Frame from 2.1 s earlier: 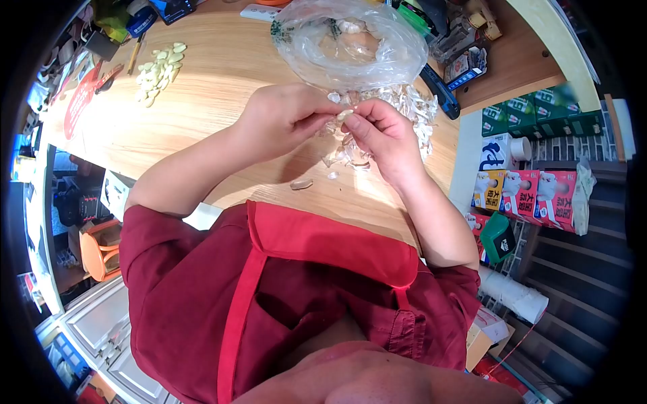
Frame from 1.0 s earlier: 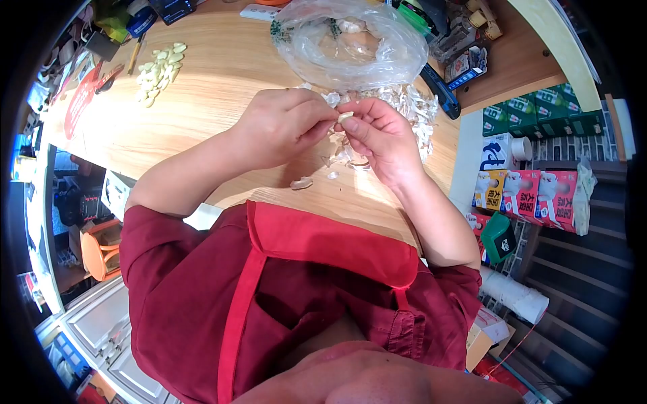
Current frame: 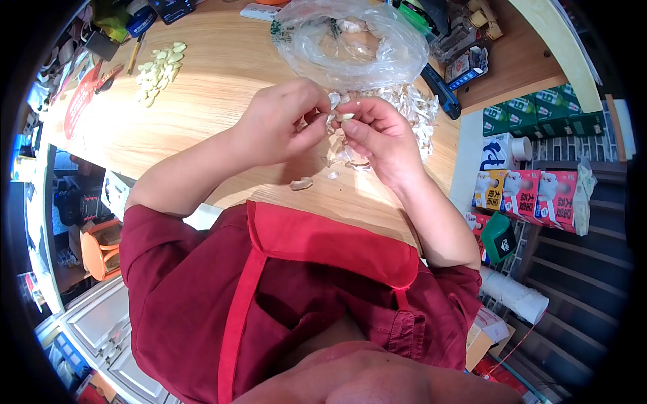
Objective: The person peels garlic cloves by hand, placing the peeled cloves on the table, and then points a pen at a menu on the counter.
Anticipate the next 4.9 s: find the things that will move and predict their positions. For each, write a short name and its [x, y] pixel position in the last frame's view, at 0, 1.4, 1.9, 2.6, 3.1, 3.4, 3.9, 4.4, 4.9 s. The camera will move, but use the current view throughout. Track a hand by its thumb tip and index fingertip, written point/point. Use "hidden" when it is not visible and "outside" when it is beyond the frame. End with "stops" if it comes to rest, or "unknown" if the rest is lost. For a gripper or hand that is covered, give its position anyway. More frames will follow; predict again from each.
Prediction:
small garlic clove: [346, 117] [340, 119] [341, 116] [366, 108] hidden hidden hidden hidden hidden
plump garlic clove: [301, 184] [301, 184] [301, 184] [301, 184] [301, 184] [301, 184] [301, 184] [319, 156] [339, 126]
left hand: [317, 117]/[321, 110] [324, 115]/[324, 112] [322, 112]/[318, 106] [315, 129]/[342, 117] [331, 142]/[356, 126] [330, 144]/[357, 132] [281, 73]/[296, 51] [152, 71]/[156, 59] [305, 119]/[316, 94]
right hand: [348, 126]/[341, 111] [341, 127]/[343, 112] [347, 123]/[343, 110] [375, 128]/[365, 94] [357, 142]/[340, 106] [355, 148]/[334, 110] [326, 161]/[307, 137] [310, 185]/[299, 180] [347, 126]/[344, 118]

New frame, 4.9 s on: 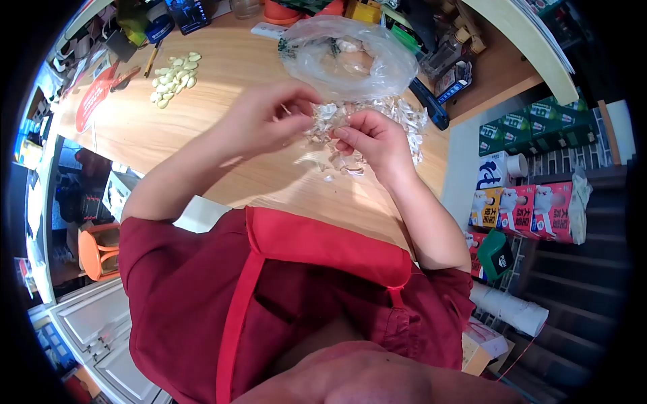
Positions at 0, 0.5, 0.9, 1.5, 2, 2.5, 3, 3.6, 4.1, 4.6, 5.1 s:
plump garlic clove: [335, 132] [335, 128] [336, 132] [361, 108] [339, 125] [338, 129] [334, 135] [342, 119] [334, 126] [331, 126] [337, 124]
left hand: [304, 122]/[314, 101] [332, 129]/[333, 120] [325, 134]/[324, 126] [329, 136]/[330, 130] [326, 129]/[330, 122] [323, 132]/[326, 124] [320, 134]/[321, 131] [320, 125]/[321, 117] [325, 127]/[321, 121] [324, 128]/[325, 125] [321, 133]/[319, 128]
right hand: [341, 130]/[339, 124] [336, 137]/[343, 127] [337, 142]/[340, 131] [360, 115]/[363, 111] [340, 134]/[352, 129] [340, 137]/[350, 130] [333, 137]/[338, 123] [347, 124]/[338, 107] [338, 131]/[337, 116] stops

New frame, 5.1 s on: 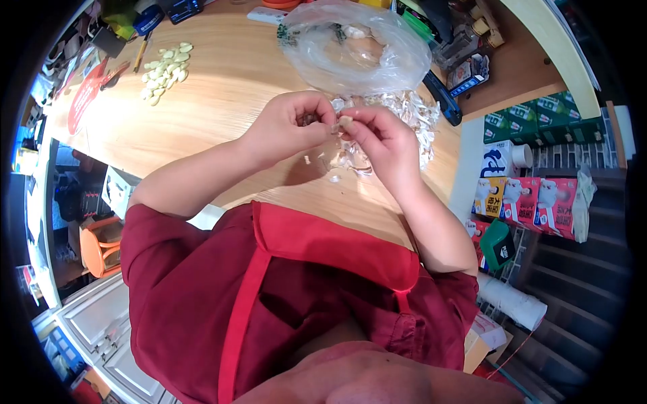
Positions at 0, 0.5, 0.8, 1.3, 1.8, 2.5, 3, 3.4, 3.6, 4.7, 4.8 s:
plump garlic clove: [345, 121] [352, 117] [343, 123] [338, 125] [337, 127] [355, 116] [342, 127] [342, 145] [341, 149] [343, 136] [342, 139]
left hand: [327, 132]/[325, 127] [326, 123]/[325, 118] [332, 125]/[332, 116] [326, 126]/[327, 122] [327, 126]/[327, 120] [319, 109]/[319, 108] [338, 142]/[331, 130] [338, 162]/[328, 153] [334, 164]/[327, 155] [335, 148]/[330, 139] [334, 150]/[329, 142]
right hand: [349, 128]/[349, 115] [358, 119]/[348, 106] [349, 128]/[342, 114] [343, 132]/[342, 118] [345, 133]/[345, 121] [364, 118]/[360, 106] [348, 129]/[347, 123] [349, 138]/[350, 134] [350, 142]/[350, 138] [354, 127]/[353, 128] [353, 129]/[353, 129]

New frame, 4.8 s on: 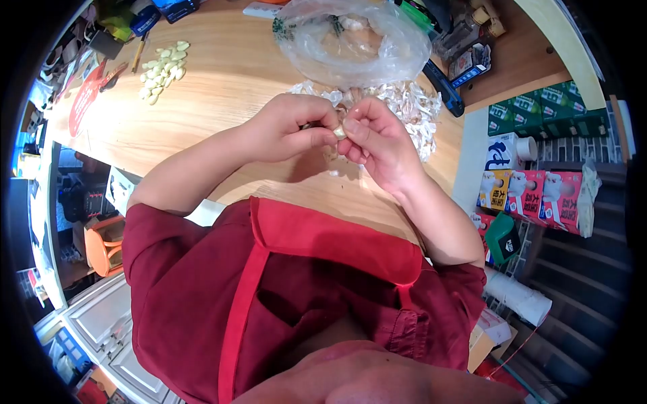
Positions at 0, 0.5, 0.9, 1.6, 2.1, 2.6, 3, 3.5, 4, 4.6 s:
plump garlic clove: [340, 131] [340, 132] [340, 124] [340, 122] [334, 127] [341, 130] [342, 121] [332, 138] [340, 117] [335, 118]
left hand: [331, 143]/[326, 135] [333, 141]/[330, 129] [330, 134]/[332, 121] [320, 123]/[327, 114] [315, 125]/[319, 121] [320, 128]/[324, 123] [327, 125]/[328, 118] [327, 121]/[328, 119] [326, 123]/[330, 105] [328, 124]/[332, 107]
right hand: [350, 120]/[350, 121] [348, 120]/[349, 121] [350, 117]/[350, 118] [351, 116]/[347, 114] [348, 120]/[345, 118] [355, 121]/[348, 118] [356, 113]/[349, 113] [345, 130]/[337, 127] [354, 112]/[343, 106] [344, 120]/[346, 114]

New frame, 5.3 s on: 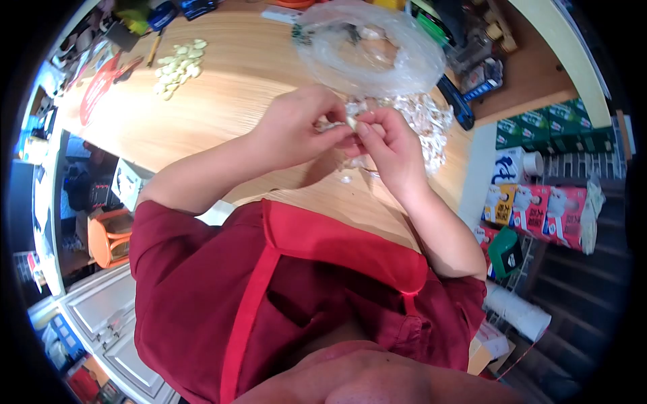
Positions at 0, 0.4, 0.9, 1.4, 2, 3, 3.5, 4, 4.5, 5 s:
left hand: [343, 131]/[337, 117] [343, 126]/[341, 119] [336, 116]/[333, 109] [337, 112]/[340, 105] [341, 125]/[339, 117] [341, 122]/[342, 119] [343, 122]/[343, 119] [342, 117]/[340, 118] [342, 121]/[340, 118] [333, 109]/[340, 107]
right hand: [361, 125]/[360, 120] [359, 127]/[359, 123] [360, 127]/[357, 121] [368, 120]/[361, 116] [359, 130]/[360, 120] [365, 123]/[359, 117] [367, 122]/[360, 116] [361, 125]/[358, 115] [351, 134]/[354, 118] [356, 130]/[353, 119]

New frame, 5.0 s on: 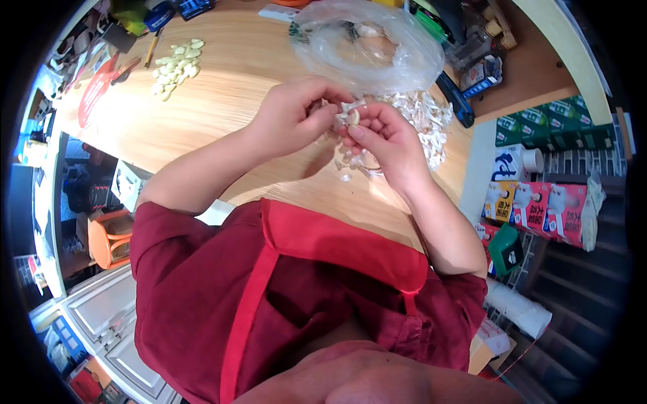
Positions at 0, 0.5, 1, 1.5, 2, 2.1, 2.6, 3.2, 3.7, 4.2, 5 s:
plump garlic clove: [354, 118] [348, 128] [346, 133] [346, 135] [347, 133] [349, 132] [356, 126] [359, 120] [387, 134] [379, 138] hidden
thin unpeeled garlic clove: hidden hidden hidden hidden hidden hidden hidden hidden [338, 125] [349, 132] [352, 133]
left hand: [331, 107]/[339, 105] [341, 136]/[357, 117] [337, 136]/[351, 123] [328, 133]/[345, 123] [334, 123]/[344, 118] [334, 121]/[341, 116] [337, 130]/[337, 122] [333, 123]/[331, 117] [336, 122]/[356, 97] [340, 138]/[339, 121] [343, 132]/[342, 128]
right hand: [355, 128]/[352, 117] [355, 133]/[352, 129] [350, 136]/[348, 130] [350, 138]/[352, 134] [351, 145]/[354, 129] [352, 145]/[355, 126] [359, 136]/[358, 121] [364, 126]/[362, 114] [364, 129]/[362, 119] [352, 143]/[352, 129] [358, 138]/[361, 127]

